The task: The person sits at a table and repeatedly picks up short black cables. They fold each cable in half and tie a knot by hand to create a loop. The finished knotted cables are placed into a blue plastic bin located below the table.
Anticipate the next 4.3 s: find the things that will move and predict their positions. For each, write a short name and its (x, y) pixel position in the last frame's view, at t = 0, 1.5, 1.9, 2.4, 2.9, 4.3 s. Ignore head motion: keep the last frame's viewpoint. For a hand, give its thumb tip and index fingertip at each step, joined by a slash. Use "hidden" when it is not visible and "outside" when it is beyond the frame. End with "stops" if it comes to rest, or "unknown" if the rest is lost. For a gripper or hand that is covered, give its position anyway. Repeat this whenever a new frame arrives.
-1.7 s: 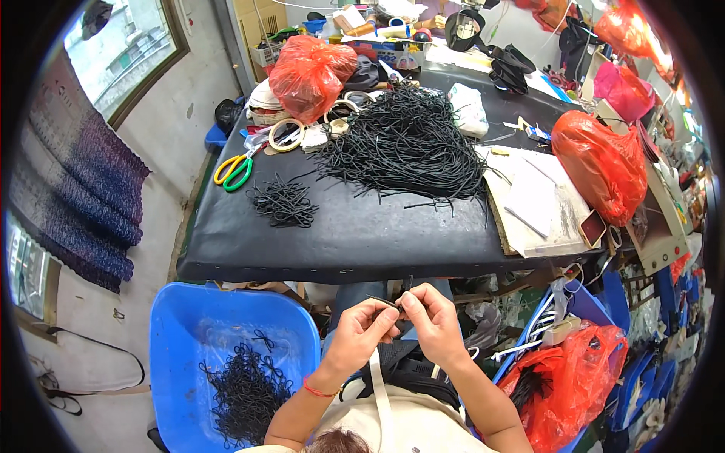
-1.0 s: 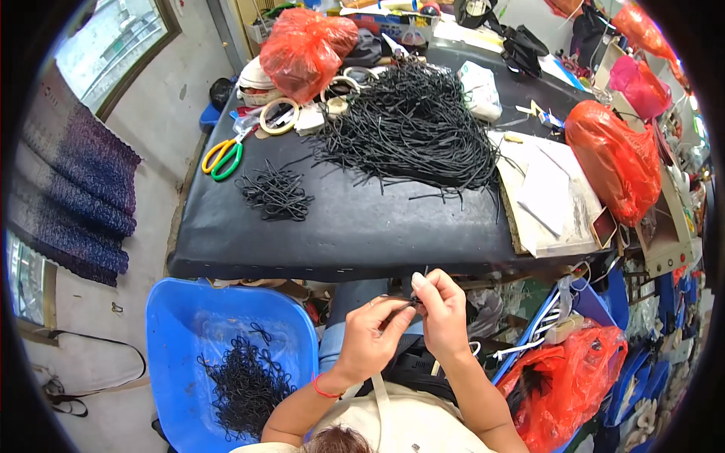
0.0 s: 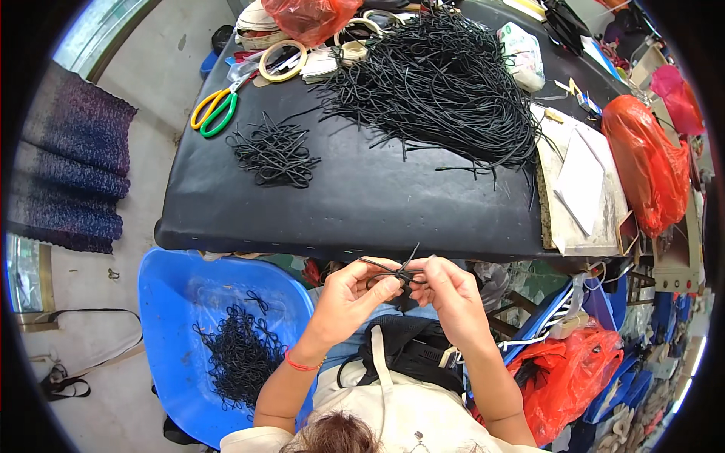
short black cable: (401, 273) (292, 162) (292, 162) (292, 162) hidden hidden
short black cable: (462, 169) (469, 174) (408, 243) (394, 191) (344, 187) (377, 229)
left hand: (394, 282)/(398, 266) (295, 175)/(268, 155) (387, 258)/(394, 245) (334, 222)/(332, 216) (321, 210)/(316, 208) (360, 224)/(358, 217)
right hand: (429, 265)/(409, 267) (499, 176)/(492, 160) (435, 241)/(422, 222) (459, 186)/(457, 168) (389, 210)/(394, 195) (405, 229)/(402, 221)

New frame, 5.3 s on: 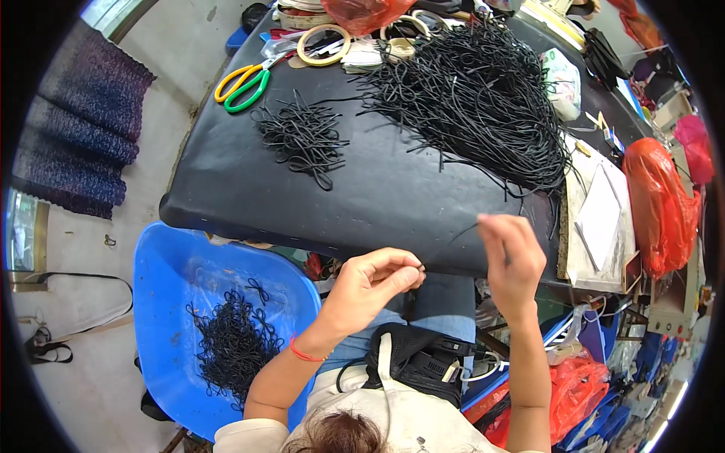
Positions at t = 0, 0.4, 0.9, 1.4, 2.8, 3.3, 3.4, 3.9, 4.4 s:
short black cable: (453, 239) (401, 232) (409, 247) (427, 277) (423, 255) (417, 273) (424, 276) (428, 280) (440, 281)
left hand: (415, 271)/(420, 265) (405, 245)/(416, 242) (403, 251)/(413, 249) (413, 281)/(419, 270) (412, 266)/(409, 252) (419, 284)/(418, 268) (420, 290)/(420, 272) (422, 292)/(421, 292) (426, 302)/(433, 287)
right hand: (478, 237)/(477, 225) (432, 257)/(425, 239) (433, 258)/(433, 246) (451, 264)/(443, 248) (422, 271)/(427, 264) (423, 265)/(423, 258) (428, 259)/(426, 257) (432, 260)/(437, 276) (446, 248)/(451, 278)

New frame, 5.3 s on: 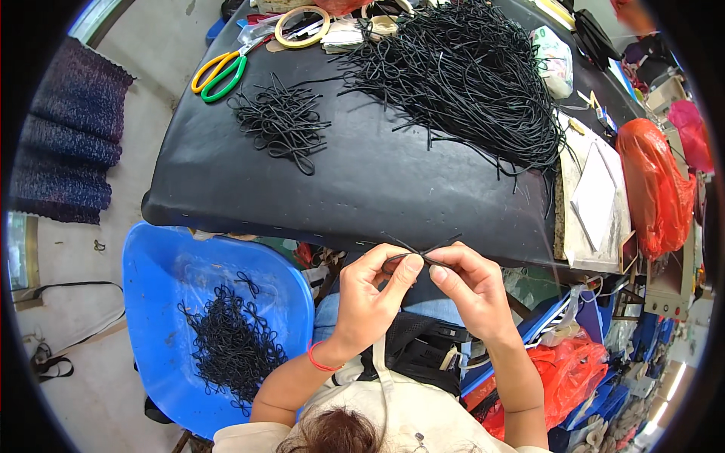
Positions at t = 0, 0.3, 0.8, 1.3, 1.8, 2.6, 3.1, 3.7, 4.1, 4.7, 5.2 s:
short black cable: (421, 255) (424, 258) (434, 265) (436, 252) (427, 263) (422, 234) (289, 128) hidden hidden hidden hidden
short black cable: hidden hidden hidden hidden hidden hidden (470, 144) (436, 218) (446, 230) (396, 214) (395, 221)
left hand: (417, 261)/(419, 263) (419, 267)/(423, 265) (426, 274)/(431, 261) (429, 262)/(429, 234) (431, 264)/(440, 262) (399, 234)/(408, 226) (289, 142)/(269, 122) (427, 229)/(433, 210) (405, 257)/(415, 257) (395, 226)/(407, 219) (388, 226)/(395, 219)
right hand: (435, 272)/(427, 258) (456, 244)/(442, 251) (444, 245)/(440, 254) (457, 228)/(443, 244) (439, 238)/(429, 243) (446, 234)/(436, 240) (477, 149)/(479, 145) (451, 241)/(456, 222) (486, 217)/(492, 205) (421, 233)/(418, 215) (423, 241)/(422, 227)

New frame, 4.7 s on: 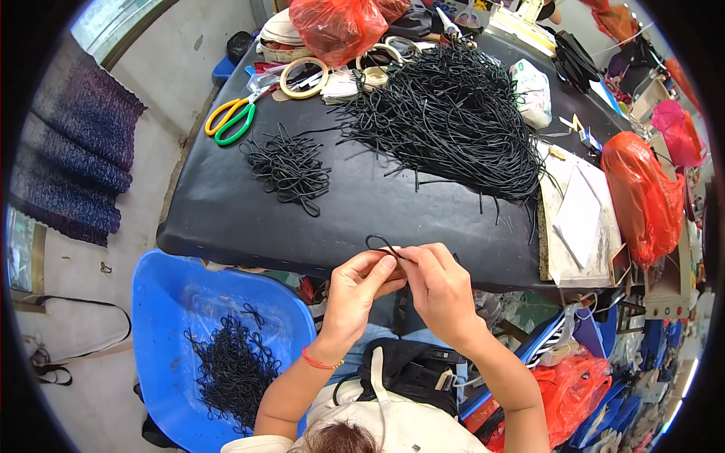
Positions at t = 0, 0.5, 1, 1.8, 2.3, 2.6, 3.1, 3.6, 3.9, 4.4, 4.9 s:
short black cable: (387, 248) (386, 254) (398, 269) (403, 268) (405, 275) (406, 269) (408, 291) (409, 300) (413, 296) (417, 287) (415, 285)
left hand: (386, 258)/(397, 253) (380, 258)/(386, 252) (394, 272)/(402, 273) (393, 276)/(400, 260) (394, 283)/(397, 267) (399, 285)/(396, 262) (404, 303)/(403, 281) (406, 306)/(405, 293) (411, 308)/(409, 306) (414, 298)/(415, 289) (411, 292)/(415, 297)
right hand: (410, 263)/(405, 248) (411, 270)/(410, 258) (417, 281)/(411, 263) (418, 287)/(412, 274) (407, 295)/(405, 288) (403, 282)/(413, 285) (415, 269)/(413, 269) (416, 275)/(421, 296) (416, 276)/(425, 297) (424, 264)/(430, 281) (425, 294)/(419, 285)

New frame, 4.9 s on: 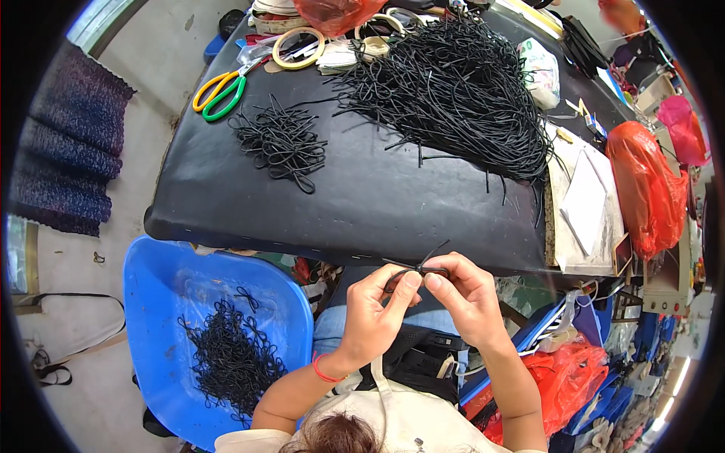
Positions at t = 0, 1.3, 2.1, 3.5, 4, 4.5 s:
short black cable: (419, 268) (437, 287) (429, 282) (433, 266) (439, 264) (430, 258)
left hand: (414, 276)/(418, 281) (428, 304)/(424, 295) (425, 284)/(434, 279) (423, 276)/(426, 263) (423, 275)/(427, 262) (401, 251)/(417, 249)
right hand: (430, 278)/(423, 268) (448, 251)/(439, 275) (434, 252)/(420, 266) (445, 253)/(433, 252) (454, 246)/(438, 253) (469, 229)/(433, 243)

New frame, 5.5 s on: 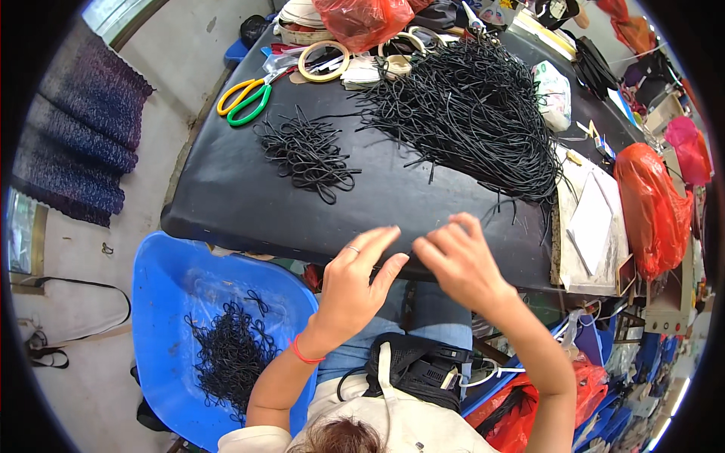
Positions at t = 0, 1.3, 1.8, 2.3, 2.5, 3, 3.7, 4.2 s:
short black cable: (408, 245) (395, 249) (416, 264) (417, 262) (417, 264) (412, 272) (427, 277) (436, 275)
left hand: (396, 256)/(395, 237) (386, 248)/(397, 252) (401, 264)/(407, 261) (406, 267)/(414, 254) (407, 265)/(412, 252) (415, 276)/(406, 262) (424, 290)/(417, 267) (429, 291)/(433, 281)
right hand: (433, 254)/(429, 242) (437, 267)/(435, 253) (449, 280)/(444, 265) (428, 288)/(422, 275) (424, 291)/(413, 278) (422, 266)/(430, 267) (430, 263)/(425, 271) (442, 255)/(439, 267)

